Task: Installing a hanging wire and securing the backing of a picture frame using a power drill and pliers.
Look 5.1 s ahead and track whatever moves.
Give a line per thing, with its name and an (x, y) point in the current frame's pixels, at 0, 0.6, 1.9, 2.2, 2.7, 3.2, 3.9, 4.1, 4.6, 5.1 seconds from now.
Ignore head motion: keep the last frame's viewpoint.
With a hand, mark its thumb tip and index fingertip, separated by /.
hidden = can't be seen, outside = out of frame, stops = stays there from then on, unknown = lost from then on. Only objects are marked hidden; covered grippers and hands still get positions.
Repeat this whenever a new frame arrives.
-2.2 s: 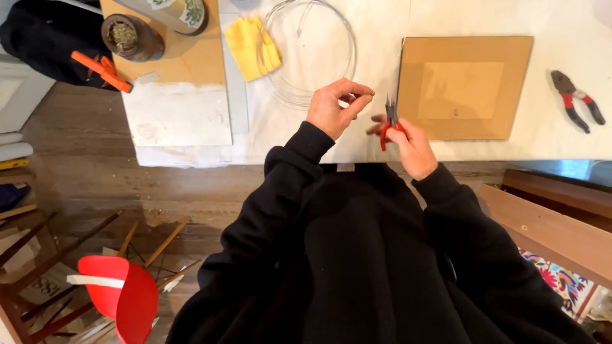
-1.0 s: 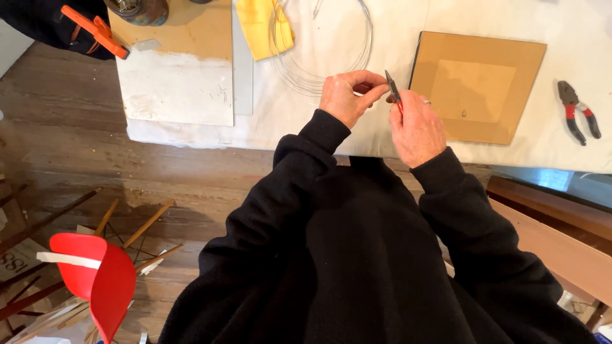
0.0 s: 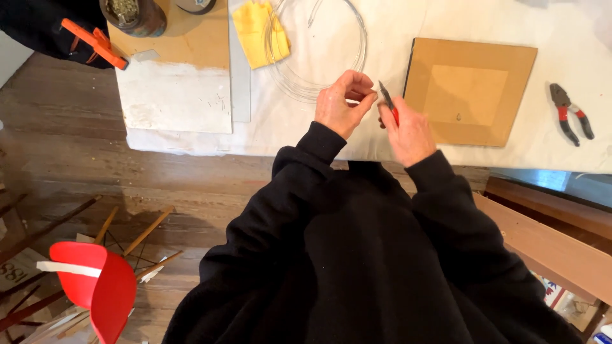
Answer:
small red-handled needle-nose pliers: (390, 105) (368, 120) (390, 110) stops
cut length of thin hanging wire: (381, 81) (390, 53) (482, 84) (517, 90) (472, 115) (478, 115) (484, 107) (483, 106) (457, 127) (447, 127)
left hand: (375, 94)/(367, 85) (376, 94)/(373, 79) (413, 78)/(410, 73) (460, 92)/(459, 88) (416, 91)/(415, 91) (427, 86)/(424, 86) (455, 91)/(458, 92) (452, 94)/(454, 92) (404, 104)/(405, 104) (388, 106)/(378, 100)
right hand: (381, 109)/(388, 114) (369, 119)/(370, 105) (500, 82)/(490, 78) (506, 96)/(495, 90) (536, 100)/(524, 98) (547, 105)/(540, 96) (522, 105)/(513, 103) (522, 105)/(510, 107) (520, 121)/(511, 124) (508, 128)/(504, 128)

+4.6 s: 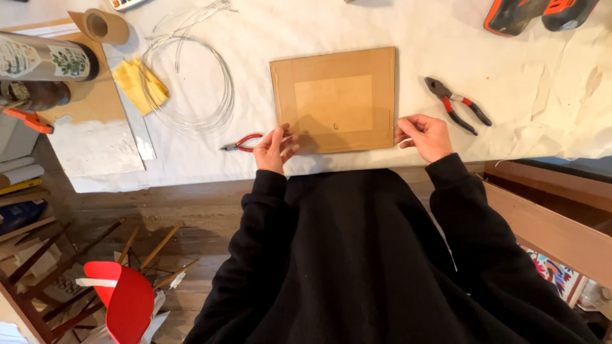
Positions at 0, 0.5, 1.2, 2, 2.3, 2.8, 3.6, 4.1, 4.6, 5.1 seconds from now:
left hand: (279, 128)/(287, 126) (276, 129)/(271, 124) (276, 131)/(271, 126) (270, 133)/(265, 130) (271, 133)/(260, 130) (273, 136)/(261, 138) (267, 136)/(256, 141) stops
right hand: (401, 122)/(398, 124) (395, 129)/(396, 128) (393, 127)/(393, 127) (392, 129)/(396, 127) stops

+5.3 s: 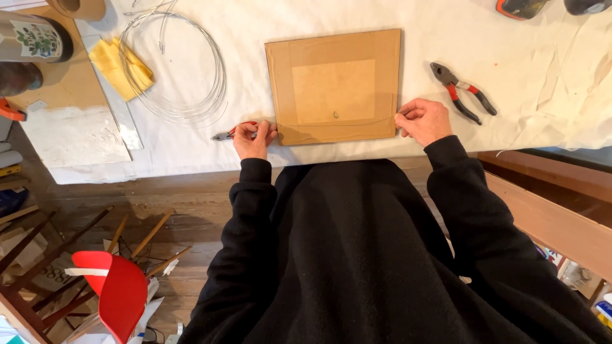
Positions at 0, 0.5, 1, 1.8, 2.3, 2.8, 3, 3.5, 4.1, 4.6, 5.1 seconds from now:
small red-handled needle-nose pliers: (229, 134) (229, 134) (229, 134) (237, 141) (272, 163) (256, 174) (260, 170) (272, 155) (250, 190) (246, 185) (246, 185)
cut length of thin hanging wire: (337, 125) (336, 129) (303, 88) (90, 221) (131, 188) (170, 153) (175, 146) (246, 140) (214, 171) (249, 248) (255, 252)
left hand: (265, 121)/(254, 128) (265, 126)/(254, 131) (303, 224)/(281, 209) (133, 250)/(120, 240) (155, 230)/(134, 201) (166, 236)/(162, 194) (165, 232)/(161, 191) (178, 221)/(152, 186) (203, 245)/(217, 235) (208, 247)/(224, 231) (208, 243)/(227, 229)
right hand: (398, 118)/(400, 116) (396, 115)/(404, 116) (338, 99)/(339, 92) (230, 168)/(220, 152) (240, 193)/(231, 189) (219, 209)/(196, 196) (224, 202)/(206, 189) (241, 178)/(238, 168) (183, 205)/(175, 177) (176, 224)/(174, 214) (174, 225)/(173, 212)

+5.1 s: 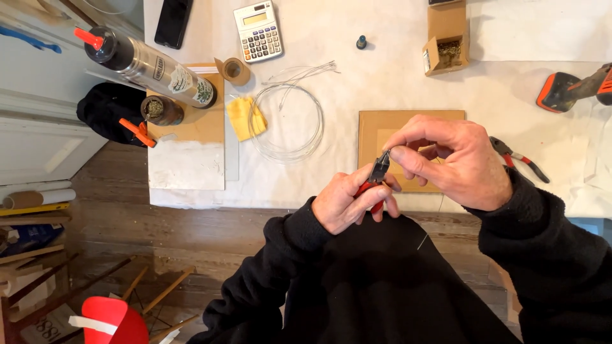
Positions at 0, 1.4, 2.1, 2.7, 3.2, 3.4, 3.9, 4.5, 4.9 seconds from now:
small red-handled needle-nose pliers: (375, 179) (379, 170) (389, 182) (388, 173) (387, 167) (392, 171) stops
cut length of thin hanging wire: (444, 183) (447, 184) (476, 181) (475, 187) (476, 183) (480, 169) (482, 178) (485, 173) (489, 174)
left hand: (387, 189)/(395, 186) (386, 175)/(382, 186) (394, 192)/(381, 200) (395, 183)/(388, 191) (394, 179)/(381, 180) (398, 179)/(390, 187) (400, 182)/(394, 189) stops
right hand: (398, 152)/(390, 148) (430, 151)/(424, 135) (440, 160)/(441, 137) (421, 161)/(421, 137) (426, 162)/(418, 165) (425, 177)/(423, 156) (427, 165)/(438, 143) (438, 155)/(437, 131) (435, 152)/(440, 131)

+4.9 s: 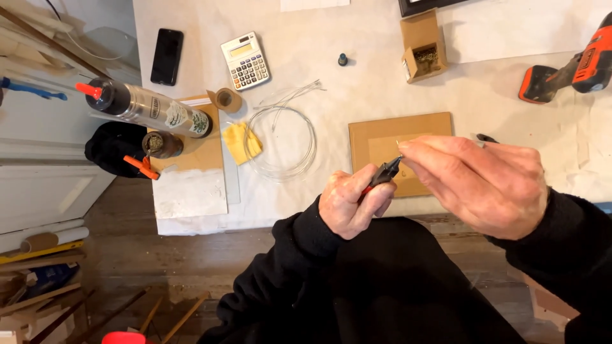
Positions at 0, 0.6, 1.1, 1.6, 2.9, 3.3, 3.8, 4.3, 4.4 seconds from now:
cut length of thin hanging wire: (467, 174) (470, 171) (474, 174) (480, 177) (477, 178) (473, 175) (475, 179) (477, 175) (475, 172)
right hand: (412, 159)/(411, 140) (412, 185)/(410, 164) (413, 169)/(419, 151) (420, 167)/(423, 139) (414, 175)/(421, 150) (420, 160)/(413, 156) (419, 163)/(420, 143) (418, 177)/(414, 164) (414, 180)/(417, 157)

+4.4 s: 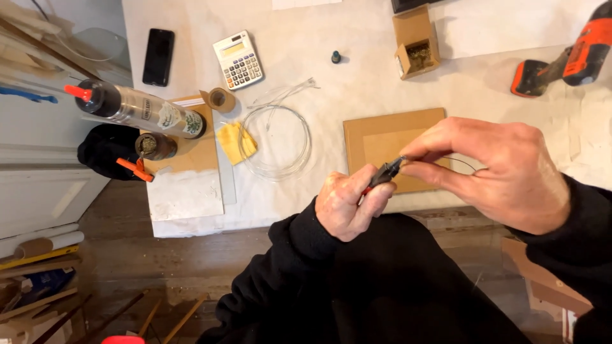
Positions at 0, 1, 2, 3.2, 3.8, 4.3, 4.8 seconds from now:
small red-handled needle-nose pliers: (381, 178) (377, 170) (382, 171) (376, 171) (372, 163) (360, 158) (355, 178)
cut length of thin hanging wire: (471, 167) (464, 163) (466, 167) (490, 170) (484, 140) (457, 125) (415, 129)
left hand: (389, 190)/(382, 195) (386, 181)/(383, 188) (390, 181)/(388, 194) (386, 182)/(380, 185) (361, 156)/(387, 175) (346, 156)/(376, 172) (329, 153)/(332, 138)
right hand: (411, 176)/(414, 153) (415, 152)/(408, 134) (428, 144)/(408, 132) (414, 151)/(401, 147) (381, 163)/(362, 144) (353, 155)/(339, 155) (347, 180)/(353, 194)

